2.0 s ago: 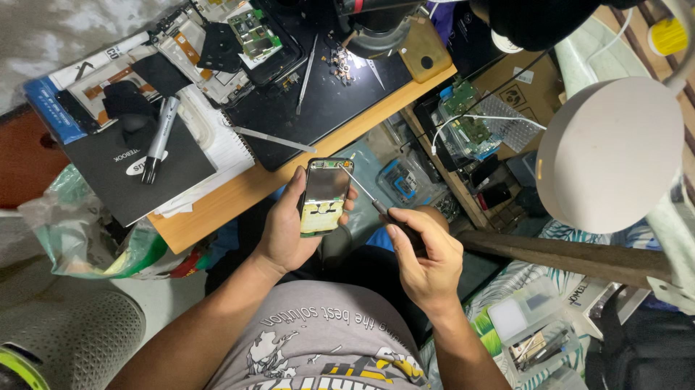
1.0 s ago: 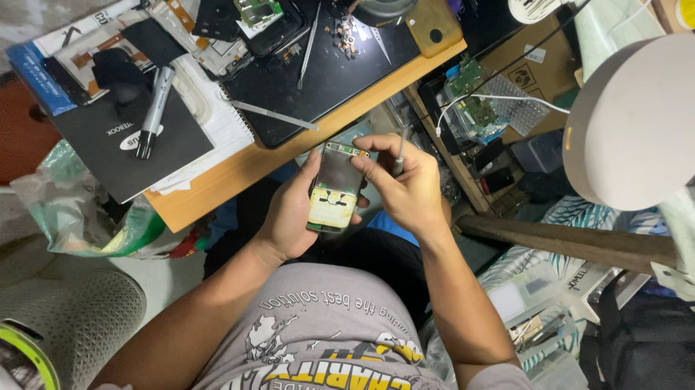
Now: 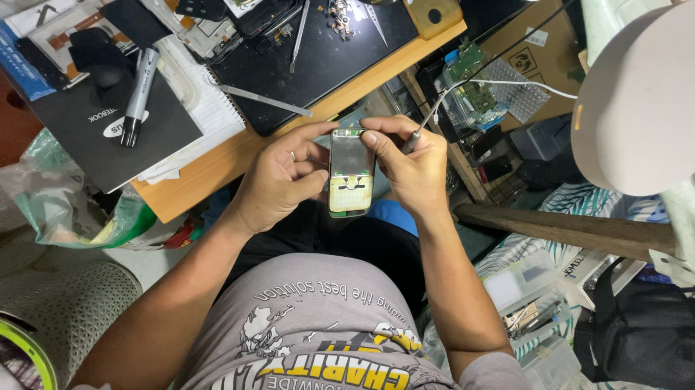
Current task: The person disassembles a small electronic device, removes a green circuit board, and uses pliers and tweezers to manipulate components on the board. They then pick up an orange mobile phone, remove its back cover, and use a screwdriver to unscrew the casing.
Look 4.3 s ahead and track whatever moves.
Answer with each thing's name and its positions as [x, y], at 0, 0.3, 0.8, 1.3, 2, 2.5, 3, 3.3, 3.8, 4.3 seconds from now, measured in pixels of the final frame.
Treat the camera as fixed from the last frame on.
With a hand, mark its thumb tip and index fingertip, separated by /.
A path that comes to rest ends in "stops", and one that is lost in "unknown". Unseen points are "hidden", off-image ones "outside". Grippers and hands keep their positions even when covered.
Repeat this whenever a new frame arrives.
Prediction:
precision screwdriver: [418, 132] [405, 137] [370, 145] [345, 211] [339, 201] [313, 203] [323, 195] [311, 199] stops
black phone housing frame: [351, 173] [342, 182] [301, 152] [297, 148] [301, 150] [279, 134] stops
metal plate with keypad membrane: [351, 174] [343, 183] [303, 151] [301, 147] [306, 149] [287, 132] [282, 126] [287, 126] [291, 130] [290, 124]
green circuit board: [351, 172] [342, 181] [302, 151] [299, 147] [303, 149] [281, 133] stops
left hand: [325, 176]/[337, 128] [316, 143]/[354, 141] [257, 118]/[317, 125] [263, 117]/[309, 111] [284, 129]/[320, 117] [242, 113]/[281, 95] [242, 110]/[277, 87] [241, 111]/[280, 88] [240, 111]/[282, 93] [227, 105]/[281, 87]
right hand: [366, 136]/[365, 125] [355, 146]/[352, 132] [368, 169]/[377, 140] [349, 226]/[345, 199] [354, 218]/[343, 198] [315, 220]/[318, 198] [333, 213]/[326, 194] [312, 221]/[315, 200] [305, 218]/[312, 198] [312, 213]/[316, 190]

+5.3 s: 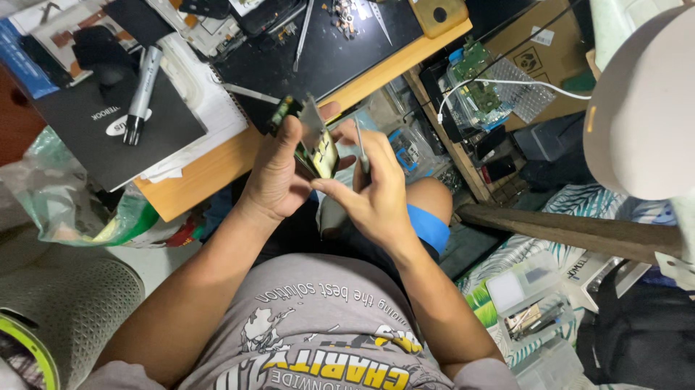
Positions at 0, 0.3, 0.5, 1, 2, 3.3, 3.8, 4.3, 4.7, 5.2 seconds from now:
precision screwdriver: [364, 158] [365, 163] [373, 156] [383, 160] [354, 213] [387, 205] [370, 180] [362, 183] [319, 216] [320, 220]
black phone housing frame: [293, 139] [305, 138] [307, 137] [315, 138] [289, 141] [295, 144] [299, 141] [308, 145] [304, 150] [300, 152]
metal plate with keypad membrane: [317, 138] [329, 143] [340, 145] [351, 149] [289, 133] [294, 135] [326, 150] [348, 162] [360, 179] [362, 189]
green circuit board: [298, 134] [311, 135] [314, 135] [320, 140] [289, 142] [295, 144] [304, 138] [316, 145] [315, 154] [307, 154]
left hand: [285, 124]/[331, 109] [290, 133]/[331, 117] [306, 126]/[332, 123] [326, 132]/[336, 126] [249, 97]/[303, 110] [252, 102]/[308, 109] [316, 138]/[327, 137] [331, 167]/[333, 130] [321, 184]/[330, 131] [297, 168]/[325, 127]
right hand: [317, 184]/[342, 132] [317, 177]/[333, 131] [325, 175]/[338, 135] [336, 177]/[348, 132] [368, 227]/[369, 216] [399, 218]/[423, 210] [333, 193]/[351, 158] [323, 195]/[342, 152] [327, 202]/[354, 165] [326, 205]/[357, 166]

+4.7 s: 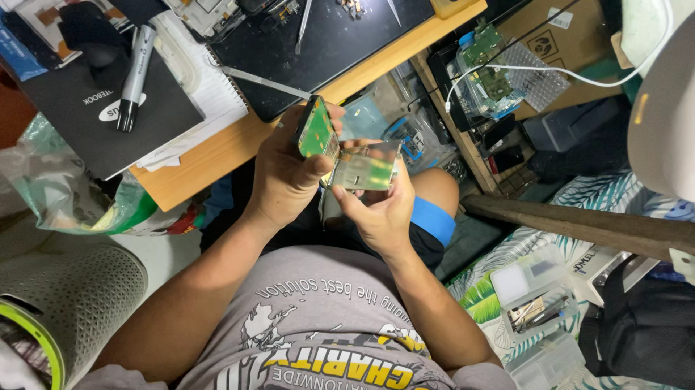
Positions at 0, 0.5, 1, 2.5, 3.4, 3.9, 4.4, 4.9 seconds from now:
precision screwdriver: [323, 204] [323, 209] hidden [368, 180] [346, 235] [350, 235] [340, 237] [335, 246]
black phone housing frame: [308, 134] [304, 137] [281, 130] [286, 139] [296, 151] [143, 126] outside hidden
metal plate with keypad membrane: [366, 167] [368, 177] [369, 180] [338, 162] [397, 143] [405, 137] [397, 133] [387, 152]
green circuit board: [319, 139] [311, 139] [284, 129] [324, 150] [371, 159] [379, 159] [377, 158] [362, 170]
left hand: [326, 171]/[335, 115] [301, 153]/[330, 111] [241, 124]/[310, 101] [295, 152]/[315, 119] [242, 114]/[334, 121] [45, 113]/[181, 102] outside unknown
right hand: [331, 190]/[359, 151] [330, 193]/[363, 153] [334, 198]/[365, 151] [327, 190]/[356, 148] [402, 170]/[356, 154] [415, 165]/[355, 159] [409, 166]/[348, 162] [398, 173]/[332, 171]

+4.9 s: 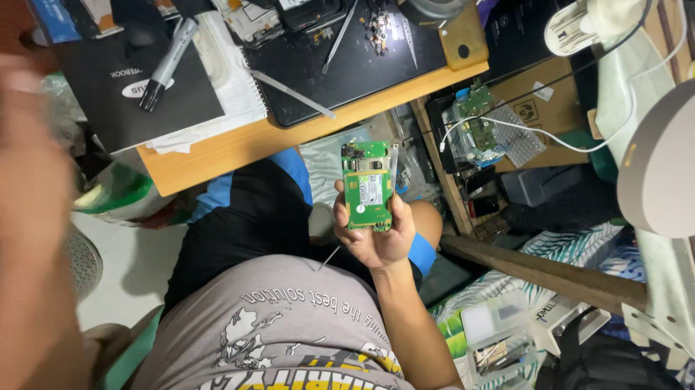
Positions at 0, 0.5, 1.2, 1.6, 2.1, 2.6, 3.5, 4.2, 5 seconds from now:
precision screwdriver: [331, 256] [336, 248] [392, 194] [390, 196] [393, 204] [400, 225] [399, 211] [411, 205] [390, 206]
metal plate with keypad membrane: [393, 173] [395, 161] [386, 153] [382, 158] [358, 176] [373, 182] [346, 184] [365, 172] [343, 181]
green circuit board: [367, 186] [367, 176] [361, 165] [358, 169] [357, 169] [364, 169] [343, 164] [364, 154] [338, 167]
right hand: [401, 194]/[339, 184] [401, 187]/[354, 174] [372, 187]/[372, 184] [369, 190]/[369, 185] [368, 193]/[378, 184] [386, 190]/[395, 189] [363, 194]/[385, 170] [378, 189]/[395, 172] [357, 200]/[368, 164]

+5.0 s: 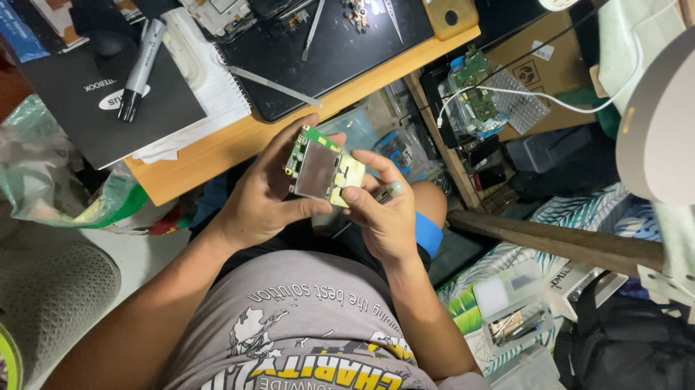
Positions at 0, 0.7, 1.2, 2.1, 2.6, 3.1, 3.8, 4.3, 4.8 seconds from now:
precision screwdriver: [382, 195] [354, 216] hidden hidden hidden [381, 183] [386, 181] [385, 185] [386, 194]
metal plate with keypad membrane: [329, 174] [396, 157] [393, 170] [386, 174] [361, 174] [331, 170] [32, 119] hidden hidden
green circuit board: [323, 160] [318, 155] [310, 161] [291, 146] [315, 154] [301, 147] [332, 162] [336, 157] [338, 163]
left hand: [325, 211]/[313, 118] [326, 189]/[310, 110] [314, 175]/[303, 120] [293, 151]/[279, 115] [314, 162]/[306, 120] [322, 174]/[317, 178] [28, 127]/[31, 150] [29, 158]/[13, 146] [312, 153]/[323, 158]
right hand: [347, 193]/[356, 153] [369, 183]/[364, 147] [363, 173]/[364, 166] [352, 179]/[355, 177] [342, 194]/[354, 168] [350, 186]/[362, 170] [356, 178]/[360, 168] [363, 178]/[366, 171] [366, 186]/[370, 182]

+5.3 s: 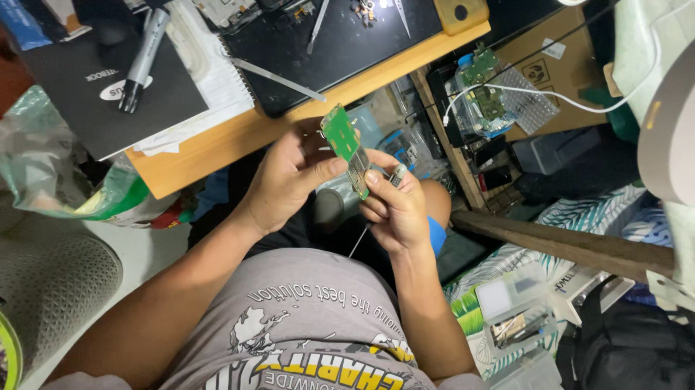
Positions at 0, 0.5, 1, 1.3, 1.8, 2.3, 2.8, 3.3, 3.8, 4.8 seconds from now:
precision screwdriver: [382, 200] [374, 210] [375, 205] [382, 195] [426, 172] [406, 179] [415, 166] [439, 167] [420, 174] outside
green circuit board: [347, 151] [347, 152] [353, 154] [349, 154] [359, 162] [357, 168] [357, 176] [353, 174] [353, 166] [314, 181]
small metal component: hidden [356, 115] [369, 122] [368, 123] [380, 136] [378, 142] [382, 157] [403, 152] [387, 153] hidden
left hand: [341, 162]/[339, 123] [346, 158]/[339, 102] [349, 153]/[355, 136] [348, 151]/[353, 137] [358, 160]/[363, 144] [356, 165]/[361, 148] [354, 174]/[360, 154] [350, 169]/[357, 154] [354, 165]/[358, 142] [311, 177]/[314, 153]
right hand: [372, 173]/[362, 157] [379, 167]/[352, 170] [384, 165]/[350, 172] [379, 171]/[365, 169] [398, 166]/[398, 156] [379, 160]/[384, 146] [388, 156]/[385, 155] [412, 151]/[406, 155] [398, 158]/[393, 156] outside

